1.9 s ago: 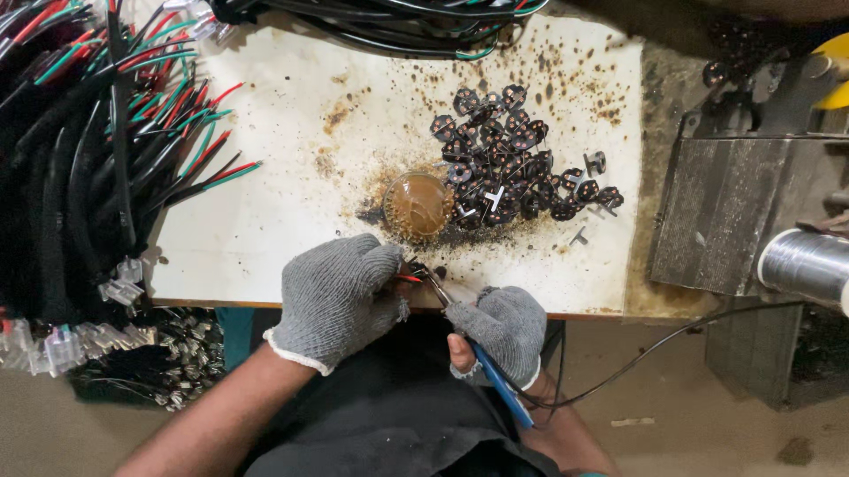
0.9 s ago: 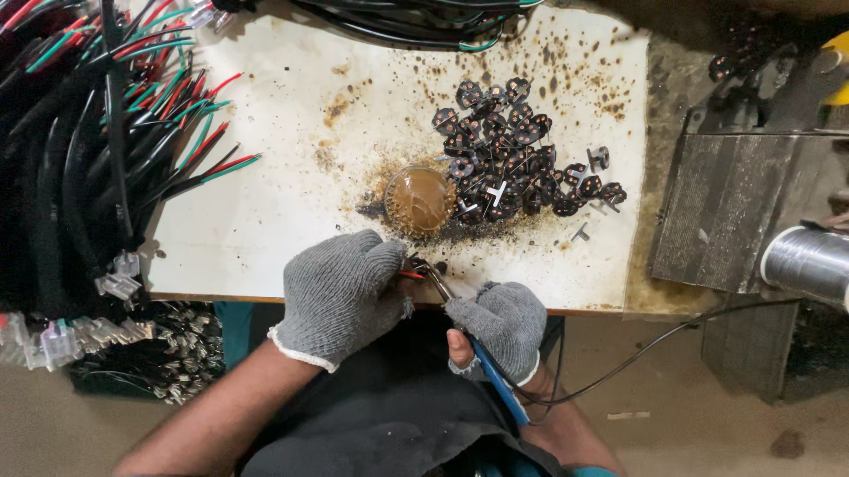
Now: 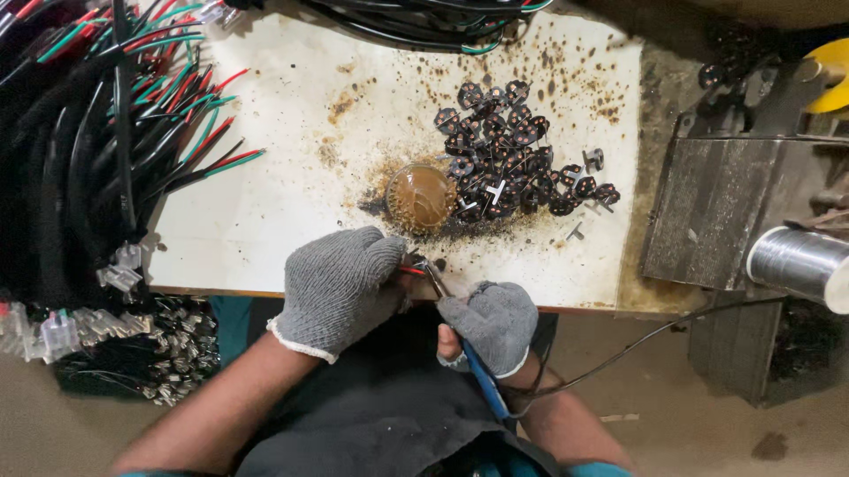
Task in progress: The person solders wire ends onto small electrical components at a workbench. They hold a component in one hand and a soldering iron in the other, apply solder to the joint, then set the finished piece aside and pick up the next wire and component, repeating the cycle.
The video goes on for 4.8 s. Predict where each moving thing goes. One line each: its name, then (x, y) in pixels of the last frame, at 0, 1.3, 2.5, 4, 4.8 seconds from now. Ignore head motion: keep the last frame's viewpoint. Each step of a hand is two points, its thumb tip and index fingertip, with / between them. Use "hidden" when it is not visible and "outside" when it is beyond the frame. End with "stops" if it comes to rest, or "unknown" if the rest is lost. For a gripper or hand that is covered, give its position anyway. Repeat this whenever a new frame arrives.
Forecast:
blue-handled soldering iron: (467, 344) (496, 324) (482, 347) (467, 307) (484, 299)
right hand: (445, 325)/(443, 310) (458, 320)/(470, 291) (456, 328)/(456, 307) (434, 278)/(429, 262) (438, 276)/(439, 265)

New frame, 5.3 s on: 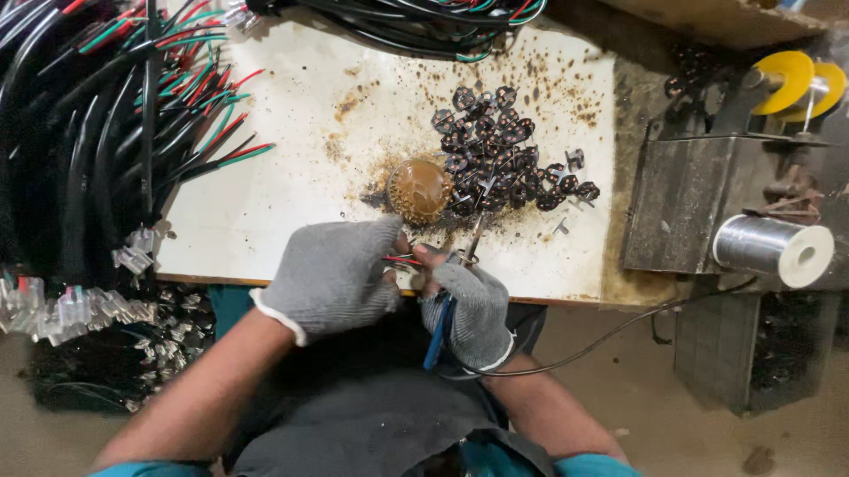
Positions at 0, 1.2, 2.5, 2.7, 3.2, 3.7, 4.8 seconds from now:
blue-handled soldering iron: (452, 291) (484, 302) (511, 284) (497, 283) (490, 286) (497, 283) (460, 287)
black cable with red and green wires: (397, 260) (390, 285) (334, 209) (352, 193) (356, 189) (339, 212) (395, 271)
small round black switch component: (413, 248) (399, 243) (331, 146) (363, 138) (372, 138) (362, 160) (407, 268)
left hand: (396, 276)/(394, 251) (397, 311)/(396, 302) (367, 228)/(349, 220) (375, 207)/(361, 201) (384, 208)/(371, 196) (372, 222)/(355, 221) (387, 292)/(384, 274)
right hand: (438, 266)/(422, 251) (416, 294)/(424, 292) (459, 262)/(505, 262) (446, 258)/(459, 260) (442, 257)/(449, 253) (443, 259)/(461, 254) (415, 275)/(420, 259)

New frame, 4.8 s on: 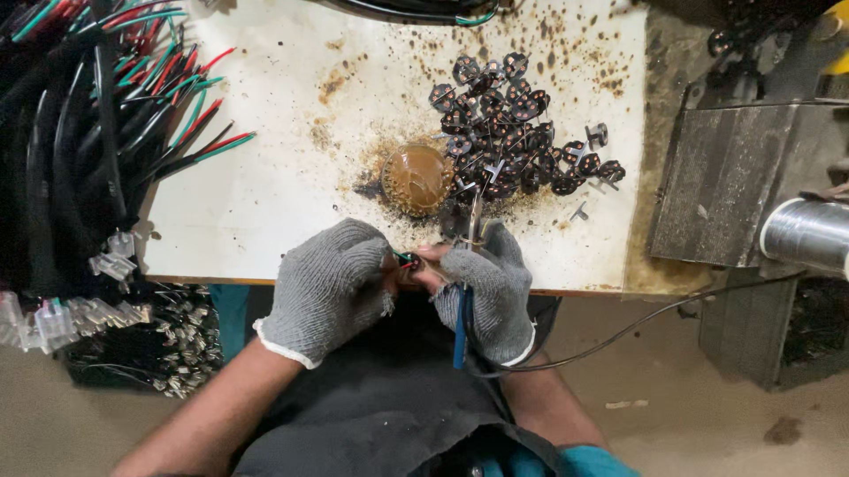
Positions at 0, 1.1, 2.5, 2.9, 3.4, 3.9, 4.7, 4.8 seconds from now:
blue-handled soldering iron: (467, 281) (476, 300) (473, 337) (468, 340) (467, 339) (468, 339) (512, 354) (512, 324)
left hand: (390, 287)/(384, 269) (399, 271)/(391, 268) (401, 276)/(394, 262) (402, 274)/(393, 261) (399, 278)/(392, 261) (402, 273)/(391, 263) (406, 264)/(391, 263) (405, 264)/(390, 263)
right hand: (418, 268)/(423, 252) (423, 315)/(436, 263) (448, 318)/(443, 300) (441, 328)/(437, 311) (443, 328)/(439, 311) (447, 324)/(443, 308) (475, 332)/(478, 312) (487, 316)/(493, 299)

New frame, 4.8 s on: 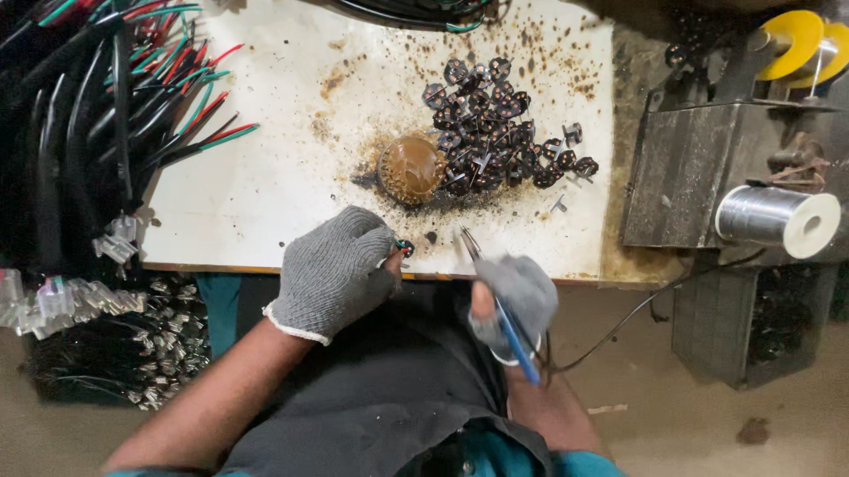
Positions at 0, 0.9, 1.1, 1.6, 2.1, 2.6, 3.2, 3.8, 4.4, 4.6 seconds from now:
blue-handled soldering iron: (500, 306) (616, 206) (637, 207) (538, 265) (468, 288) (443, 299) (446, 296) (440, 290) (432, 288) (428, 288)
small round black switch component: (585, 167) (587, 166) (590, 171) (494, 213) (468, 231) stops
small round black switch component: hidden hidden hidden (491, 217) (459, 233) stops
right hand: (477, 299)/(482, 285) (577, 185)/(615, 174) (596, 169)/(635, 172) (499, 234)/(525, 235) (425, 261)/(419, 248) (422, 272)/(414, 266) (431, 277)/(411, 257) (418, 293)/(404, 258) (411, 297)/(402, 260) (407, 296)/(404, 259)

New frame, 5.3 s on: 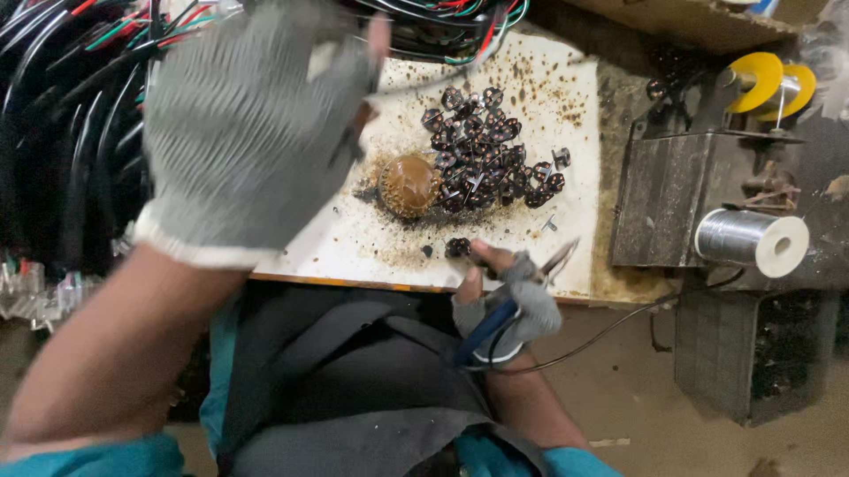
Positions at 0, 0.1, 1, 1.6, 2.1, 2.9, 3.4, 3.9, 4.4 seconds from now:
blue-handled soldering iron: (511, 305) (509, 283) (473, 281) (498, 279) (450, 300) (465, 301) (449, 324) (441, 324) (441, 325)
small round black switch component: (460, 248) (460, 248) (424, 251) hidden hidden hidden hidden hidden hidden
small round black switch component: (452, 249) (452, 249) (393, 265) hidden hidden hidden (385, 255) (394, 257) (395, 259)
right hand: (465, 270)/(489, 266) (471, 259)/(494, 253) (429, 260)/(440, 255) (435, 253)/(474, 239) (405, 279)/(427, 276) (420, 293)/(452, 275) (416, 316)/(423, 300) (413, 317)/(413, 319) (414, 320)/(436, 331)

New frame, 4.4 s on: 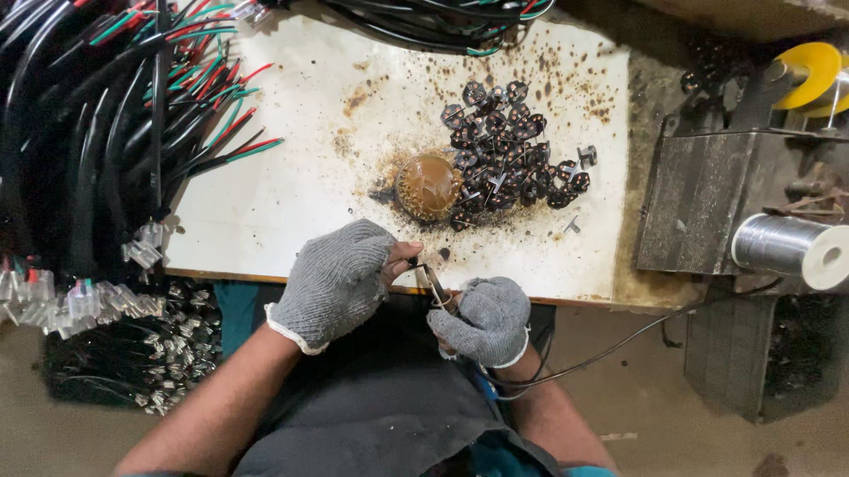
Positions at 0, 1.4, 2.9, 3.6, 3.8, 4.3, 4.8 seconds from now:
blue-handled soldering iron: (458, 329) (443, 322) (522, 301) (512, 293) (473, 273) (476, 275) (534, 311)
small round black switch component: (411, 261) hidden hidden (442, 251) stops
left hand: (404, 266)/(416, 249) (405, 256)/(409, 242) (392, 276)/(406, 259) (415, 308)/(422, 280) (331, 371)/(358, 325) (120, 213)/(51, 178) (312, 352)/(322, 327)
right hand: (430, 323)/(452, 335) (446, 314)/(413, 322) (490, 283)/(506, 267) (459, 270)/(490, 260) (421, 261)/(447, 263) (423, 261)/(446, 255) (466, 310)/(500, 289)

